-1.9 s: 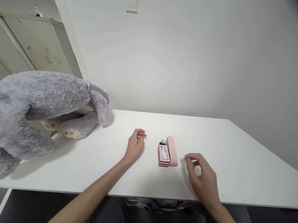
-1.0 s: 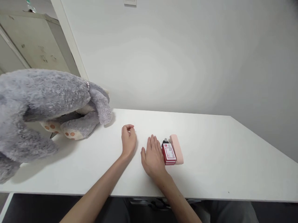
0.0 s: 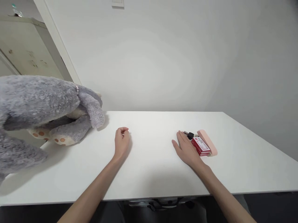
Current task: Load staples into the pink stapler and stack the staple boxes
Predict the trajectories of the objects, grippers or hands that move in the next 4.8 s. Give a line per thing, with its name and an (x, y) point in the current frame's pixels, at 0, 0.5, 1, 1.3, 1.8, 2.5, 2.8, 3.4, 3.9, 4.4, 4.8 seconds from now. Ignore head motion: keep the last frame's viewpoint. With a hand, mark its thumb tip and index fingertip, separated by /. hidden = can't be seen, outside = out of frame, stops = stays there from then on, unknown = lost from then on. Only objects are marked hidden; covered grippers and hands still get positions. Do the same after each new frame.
black binder clips: (190, 136) (196, 135) stops
right hand: (174, 141)/(177, 133) (174, 133)/(179, 127) (176, 132)/(184, 126) (175, 133)/(178, 128) (159, 130)/(160, 124) (157, 129)/(158, 124) stops

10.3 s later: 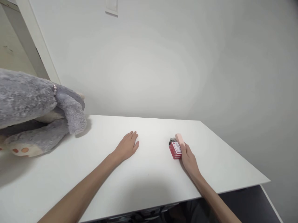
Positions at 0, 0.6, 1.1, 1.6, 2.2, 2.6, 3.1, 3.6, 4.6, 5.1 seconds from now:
pink stapler: (181, 142) (150, 141) (134, 143) (131, 144) (132, 144) (138, 143) (138, 143) (138, 144) (136, 142) (138, 138)
red and white staple box: (176, 148) (145, 147) (126, 148) (124, 149) (124, 149) (125, 150) (109, 153) (83, 155) (81, 158) (81, 158)
red and white staple box: (176, 155) (145, 156) (126, 157) (123, 158) (123, 158) (125, 159) (112, 153) (96, 152) (92, 151) (92, 151)
red and white staple box: (176, 158) (145, 158) (126, 160) (123, 161) (123, 161) (124, 162) (113, 153) (101, 155) stops
black binder clips: (172, 141) (143, 139) (126, 140) (124, 142) (124, 142) (124, 142) (124, 142) (124, 142) (95, 142) (98, 143)
left hand: (139, 142)/(138, 137) (129, 133)/(130, 129) (116, 123)/(119, 123) (119, 124)/(122, 125) (123, 125)/(129, 126) (125, 147)/(127, 139) (115, 157)/(115, 147) (103, 156)/(98, 144) (118, 148)/(118, 138) (133, 147)/(131, 132)
right hand: (183, 144)/(179, 143) (151, 142)/(147, 139) (137, 144)/(131, 139) (133, 138)/(130, 134) (130, 141)/(133, 131) (137, 138)/(138, 130) (139, 139)/(139, 130) (139, 139)/(139, 131) (135, 145)/(133, 139) (138, 140)/(137, 134)

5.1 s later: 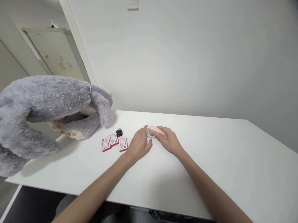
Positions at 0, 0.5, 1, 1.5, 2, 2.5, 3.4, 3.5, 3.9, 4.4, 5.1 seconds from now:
left hand: (151, 140)/(149, 126) (152, 137)/(153, 138) (154, 138)/(153, 138) (154, 138)/(153, 139) (156, 142)/(153, 141) (156, 143)/(155, 137) (152, 141)/(157, 142) (152, 141)/(156, 142) (154, 143)/(155, 143) (152, 139)/(153, 139) (143, 131)/(140, 133)
right hand: (156, 134)/(155, 128) (154, 137)/(153, 133) (153, 136)/(153, 132) (154, 136)/(153, 133) (158, 131)/(157, 128) (162, 129)/(158, 130) (159, 130)/(155, 129) (158, 130)/(155, 130) (156, 132)/(153, 130) (157, 132)/(154, 131) (154, 133)/(156, 132)

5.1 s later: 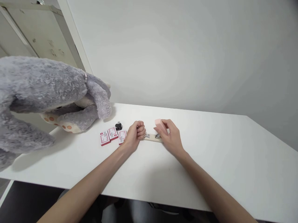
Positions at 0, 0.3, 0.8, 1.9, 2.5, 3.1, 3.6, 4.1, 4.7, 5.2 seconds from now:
pink stapler: (157, 131) (157, 130) (155, 124) (125, 118) stops
red and white staple box: (122, 137) (122, 137) (122, 137) (122, 137) (122, 137) (136, 142) (153, 129) (154, 126) (153, 124) (153, 127)
strip of metal staples: hidden hidden hidden (146, 131) (163, 124) (169, 122) hidden hidden (164, 117) (158, 119)
left hand: (144, 125)/(141, 127) (146, 127)/(143, 128) (153, 135)/(149, 136) (142, 123)/(151, 123) (154, 136)/(155, 133) (141, 152)/(138, 135) (158, 132)/(154, 121) (161, 129)/(153, 117) (151, 116)/(158, 122) (153, 118)/(158, 131)
right hand: (156, 127)/(158, 126) (156, 127)/(156, 123) (156, 128)/(156, 115) (148, 134)/(146, 128) (163, 119)/(161, 120) (164, 118)/(161, 121) (164, 117)/(160, 120) (166, 116)/(164, 118) (167, 116)/(163, 120) (158, 121)/(156, 121)

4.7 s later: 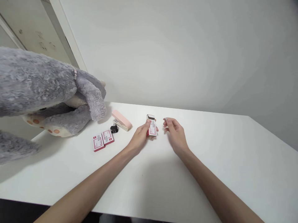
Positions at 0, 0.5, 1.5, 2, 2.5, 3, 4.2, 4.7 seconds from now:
red and white staple box: (152, 127) (153, 131) (155, 133) (155, 133) (155, 133) (155, 133) (156, 134) (156, 140)
strip of metal staples: (165, 120) (158, 122) hidden hidden hidden hidden hidden hidden
left hand: (150, 119)/(158, 125) (152, 121)/(157, 135) (155, 123)/(159, 139) (156, 124)/(158, 140) (155, 123)/(158, 140) (155, 123)/(159, 139) (156, 123)/(161, 135) (160, 129)/(165, 138)
right hand: (168, 119)/(163, 123) (158, 125)/(155, 123) (167, 119)/(161, 120) (162, 122)/(158, 123) (161, 123)/(158, 124) (162, 123)/(157, 125) (163, 122)/(159, 124) (166, 120)/(163, 123)

